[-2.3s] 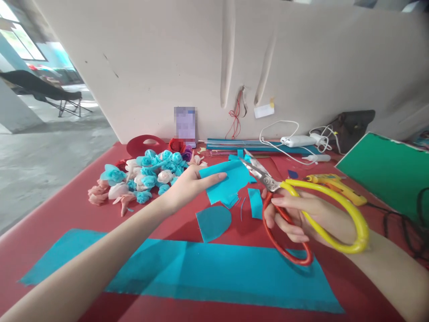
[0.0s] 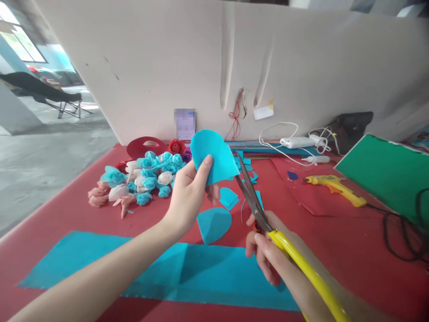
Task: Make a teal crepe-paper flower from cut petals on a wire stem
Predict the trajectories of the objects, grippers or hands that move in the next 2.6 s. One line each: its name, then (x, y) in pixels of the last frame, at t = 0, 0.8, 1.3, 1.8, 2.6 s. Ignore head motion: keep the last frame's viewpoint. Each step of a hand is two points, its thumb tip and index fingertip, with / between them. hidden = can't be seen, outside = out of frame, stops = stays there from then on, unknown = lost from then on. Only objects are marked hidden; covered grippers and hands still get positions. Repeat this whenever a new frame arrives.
scissors with red and yellow handles: (265, 225) (300, 192) (312, 189) (275, 214) (268, 223)
stack of large teal paper petals: (213, 157) (257, 202) (254, 201) (217, 157) (222, 167)
left hand: (215, 158)/(216, 178) (259, 201)/(257, 220) (270, 221)/(271, 212) (237, 175)/(230, 161) (245, 184)/(235, 169)
right hand: (250, 230)/(245, 227) (269, 214)/(282, 228) (278, 209)/(284, 190) (260, 227)/(253, 212) (256, 231)/(250, 226)

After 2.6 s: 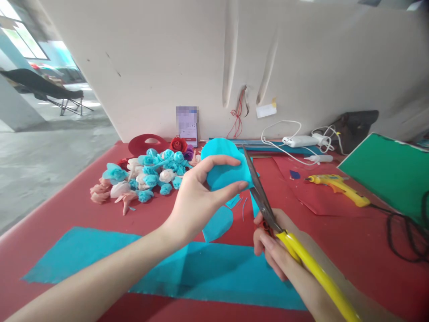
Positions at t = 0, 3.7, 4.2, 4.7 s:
stack of large teal paper petals: (225, 165) (233, 175) (235, 179) (238, 182)
left hand: (249, 182)/(239, 167) (250, 191)/(244, 178) (252, 197)/(247, 184) (254, 199)/(249, 186)
right hand: (259, 229)/(252, 225) (252, 223)/(249, 231) unknown

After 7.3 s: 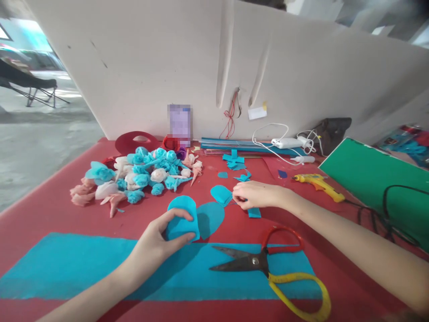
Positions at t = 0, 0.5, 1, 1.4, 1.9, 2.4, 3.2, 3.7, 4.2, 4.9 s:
stack of large teal paper petals: (182, 220) (183, 219) (183, 220) (183, 220) (183, 220) (184, 220) (183, 220) (184, 222) (186, 222) (220, 207)
thin teal paper sliver: (235, 197) (252, 181) (251, 181) (245, 171) (246, 168) (243, 169) hidden hidden hidden hidden
left hand: (196, 231)/(190, 224) (196, 232)/(190, 225) (197, 231)/(190, 225) (197, 230)/(190, 224) (197, 231)/(189, 224) (196, 232)/(190, 225) (196, 233)/(192, 226) (196, 234)/(191, 228) (182, 227)/(192, 220) (189, 234)/(203, 230)
right hand: (235, 208)/(240, 205) (251, 183)/(253, 181) (250, 184)/(251, 182) (245, 176)/(243, 174) (243, 170)/(242, 169) (240, 169)/(240, 168) (235, 156)/(236, 154) unknown

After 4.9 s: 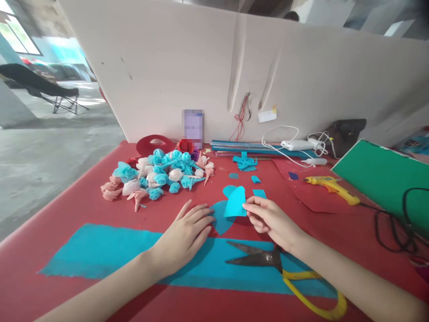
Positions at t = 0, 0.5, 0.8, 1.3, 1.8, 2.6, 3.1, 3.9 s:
stack of large teal paper petals: (235, 203) (221, 207) (220, 213) (214, 213) (212, 246) (210, 236) (206, 250) (218, 251)
left hand: (207, 227)/(219, 225) (208, 234)/(214, 237) (206, 235)/(213, 239) (205, 232)/(209, 241) (212, 240)/(218, 223) (218, 238)/(219, 245) (212, 248)/(224, 248) (218, 246)/(208, 288)
right hand: (242, 204)/(249, 209) (227, 205)/(226, 213) (225, 212)/(228, 218) (220, 207)/(224, 212) (223, 238)/(228, 235) (223, 225)/(225, 229) (238, 254)/(232, 239) (252, 222)/(251, 227)

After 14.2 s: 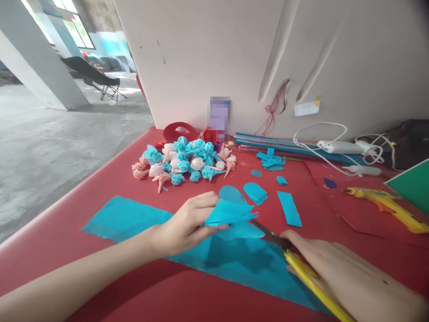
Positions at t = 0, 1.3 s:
scissors with red and yellow handles: (285, 247) (302, 256)
stack of large teal paper petals: (230, 213) (243, 238)
left hand: (226, 225)/(229, 236) (232, 231)/(243, 205)
right hand: (310, 285)/(287, 246) (235, 241)/(236, 253)

